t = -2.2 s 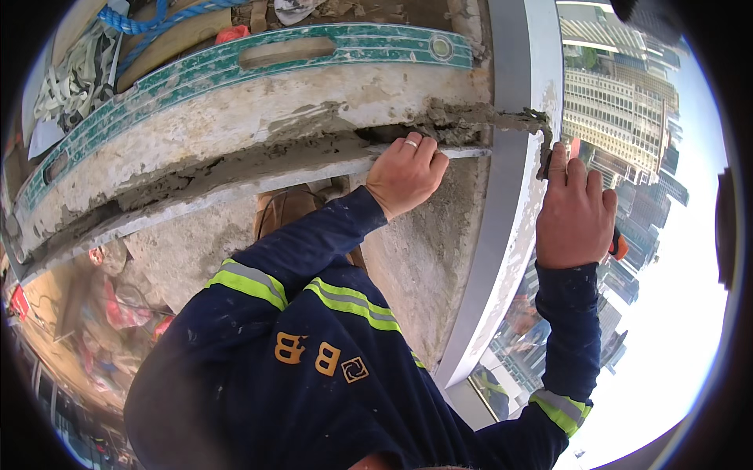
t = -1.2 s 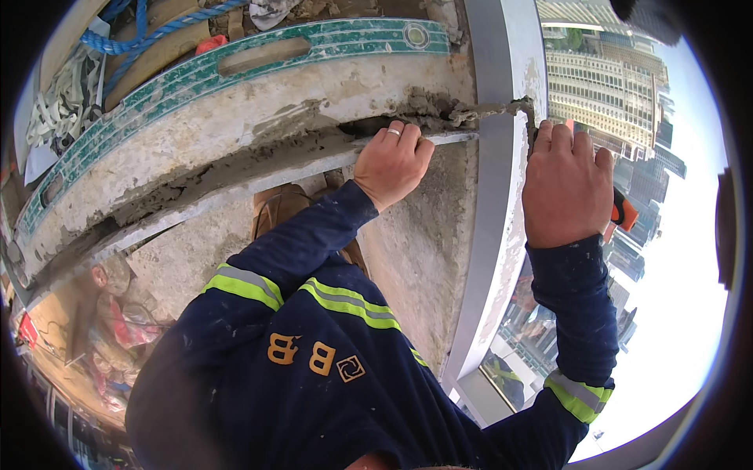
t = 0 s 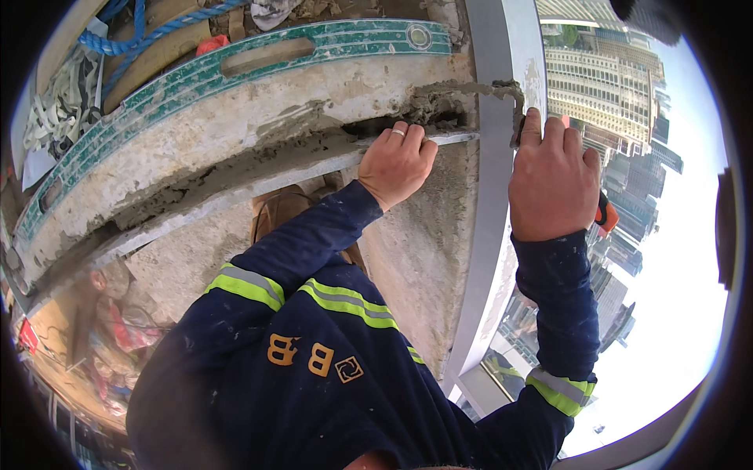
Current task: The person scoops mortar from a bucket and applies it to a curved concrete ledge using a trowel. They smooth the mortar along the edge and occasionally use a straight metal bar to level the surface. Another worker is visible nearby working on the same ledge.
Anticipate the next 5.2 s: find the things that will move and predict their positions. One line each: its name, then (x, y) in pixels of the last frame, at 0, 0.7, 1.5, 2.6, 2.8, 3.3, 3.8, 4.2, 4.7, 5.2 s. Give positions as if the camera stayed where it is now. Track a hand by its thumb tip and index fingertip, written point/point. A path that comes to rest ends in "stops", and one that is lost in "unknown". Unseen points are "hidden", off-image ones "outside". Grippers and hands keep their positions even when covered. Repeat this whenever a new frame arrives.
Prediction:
pointed trowel with orange and black handle: (506, 89) (516, 110) (511, 119) (478, 115) (474, 114) (541, 197) (436, 278) (386, 304) (427, 280) (507, 162)
left hand: (424, 152)/(419, 151) (419, 152)/(420, 146) (420, 155)/(422, 148) (423, 156)/(422, 150) (422, 157)/(422, 149) (425, 148)/(422, 140) (417, 139)/(412, 126) (414, 136)/(417, 113) (419, 145)/(413, 126) (419, 154)/(415, 144)
right hand: (541, 152)/(542, 120) (548, 166)/(553, 131) (544, 167)/(548, 140) (507, 158)/(512, 132) (505, 155)/(507, 129) (536, 228)/(554, 200) (417, 315)/(435, 302) (368, 333)/(379, 326) (406, 321)/(420, 312) (477, 219)/(494, 205)

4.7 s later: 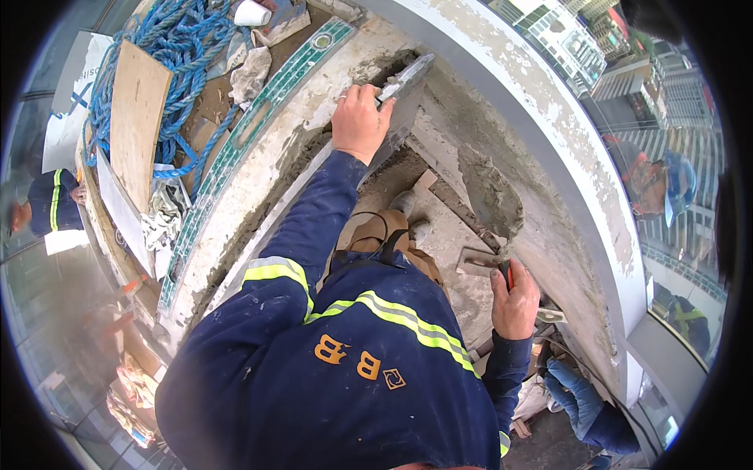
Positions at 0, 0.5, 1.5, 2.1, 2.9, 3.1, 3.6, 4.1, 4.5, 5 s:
pointed trowel with orange and black handle: (500, 217) (448, 48) (481, 130) (413, 81) (417, 47) (400, 40) (382, 41) (386, 53) stops
left hand: (392, 102)/(375, 94) (400, 109)/(387, 104) stops
right hand: (499, 275)/(513, 259) (468, 114)/(472, 89) (491, 183)/(502, 170) (443, 83)/(447, 109) (482, 77)/(457, 43) (454, 57)/(437, 33) (423, 46)/(416, 30) (424, 65)/(427, 54) (425, 70)/(424, 55) (424, 67)/(413, 50)

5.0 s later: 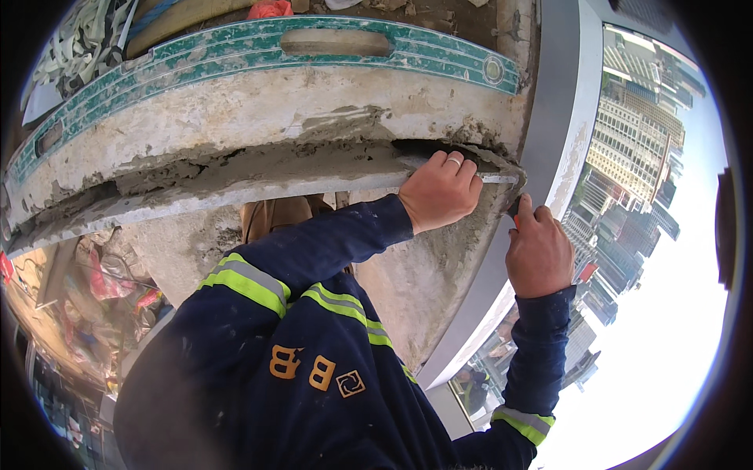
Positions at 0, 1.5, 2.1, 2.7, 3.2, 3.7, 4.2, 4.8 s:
pointed trowel with orange and black handle: (513, 172) (543, 285) (286, 332) (186, 295) (213, 302) (206, 285) (213, 245) (219, 236)
left hand: (462, 187)/(459, 185) (461, 187)/(459, 185) (455, 156)/(470, 135) (478, 128)/(485, 105) (471, 126)/(480, 100) (507, 98)/(528, 76) (567, 113)/(590, 84) (557, 103)/(582, 82)
right hand: (525, 231)/(531, 203) (498, 359)/(521, 338) (281, 333)/(273, 335) (172, 293)/(162, 295) (203, 300)/(193, 298) (200, 286)/(187, 280) (207, 246)/(201, 239) (211, 238)/(201, 231)

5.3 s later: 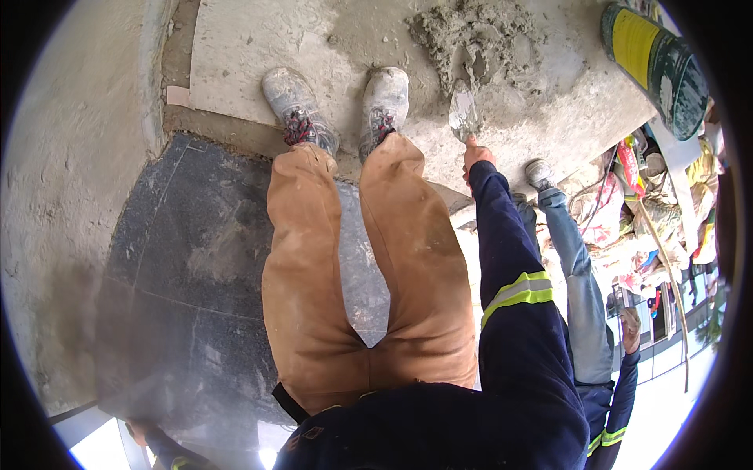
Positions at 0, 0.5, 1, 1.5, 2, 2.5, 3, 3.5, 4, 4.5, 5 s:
pointed trowel with orange and black handle: (465, 120) (474, 148) (449, 99) (488, 109) outside hidden (114, 429) (124, 441) (122, 440) (117, 422) (112, 428)
left hand: (123, 415)/(127, 419) (118, 414)/(118, 423) (126, 418)/(118, 419) (128, 409)/(135, 410) (124, 394)/(128, 397) (123, 408)/(124, 410) (125, 412)/(126, 413) (125, 414)/(126, 414) stops
right hand: (470, 135)/(469, 160) (469, 168)/(468, 180) (447, 113)/(431, 123) (493, 139)/(474, 154) outside unknown

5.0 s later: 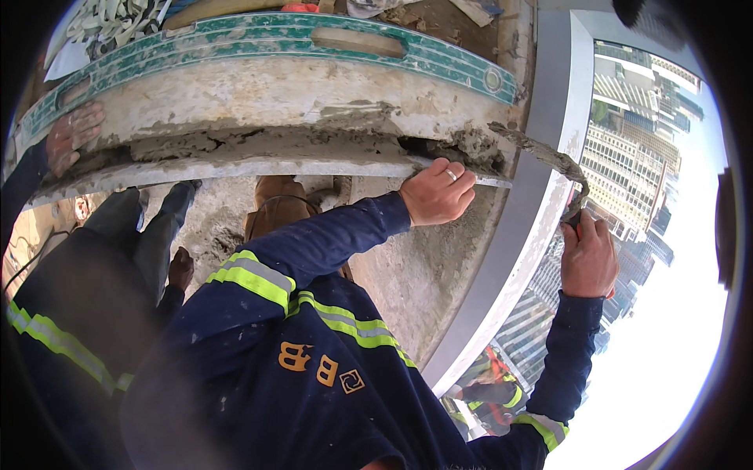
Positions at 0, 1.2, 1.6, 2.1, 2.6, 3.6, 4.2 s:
pointed trowel with orange and black handle: (565, 167) (506, 158) (522, 168) (523, 169) (539, 165) (483, 185) (478, 243)
left hand: (462, 191)/(459, 191) (464, 195)/(459, 193) (462, 192)/(459, 191) (460, 191)/(458, 190) (461, 188)/(455, 187) (455, 169)/(455, 164) (457, 176)/(458, 164)
right hand: (568, 228)/(582, 215) (522, 209)/(535, 202) (543, 221)/(548, 197) (545, 215)/(548, 213) (555, 207)/(560, 206) (461, 224)/(475, 222) (448, 279)/(461, 280)

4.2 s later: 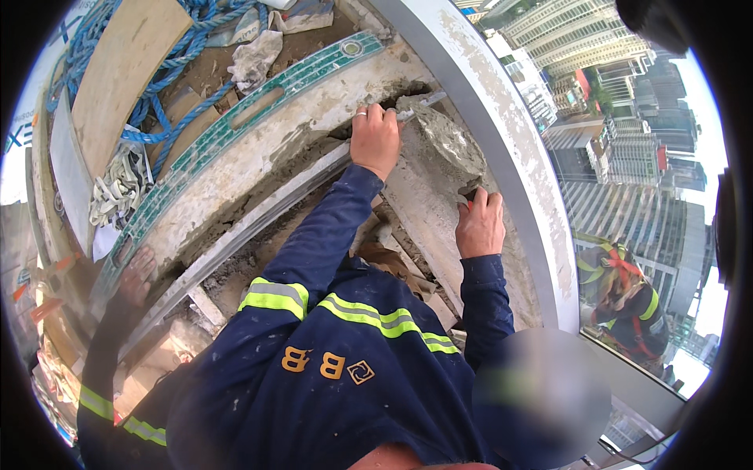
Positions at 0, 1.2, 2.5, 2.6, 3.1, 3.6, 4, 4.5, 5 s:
pointed trowel with orange and black handle: (461, 155) (448, 90) (471, 249) (452, 285) (363, 349) (347, 352) (344, 358) (344, 355) (338, 354)
left hand: (400, 125)/(391, 117) (401, 125)/(390, 118) (395, 123)/(387, 109) (393, 121)/(382, 107) (384, 106)/(372, 92) (383, 96)/(368, 84) stops
right hand: (466, 203)/(477, 195) (488, 134)/(490, 122) (457, 291)/(468, 283) (436, 312)/(443, 310) (354, 356)/(350, 360) (336, 358)/(330, 360) (331, 364)/(325, 365) (330, 361)/(324, 363) (326, 359)/(321, 361)

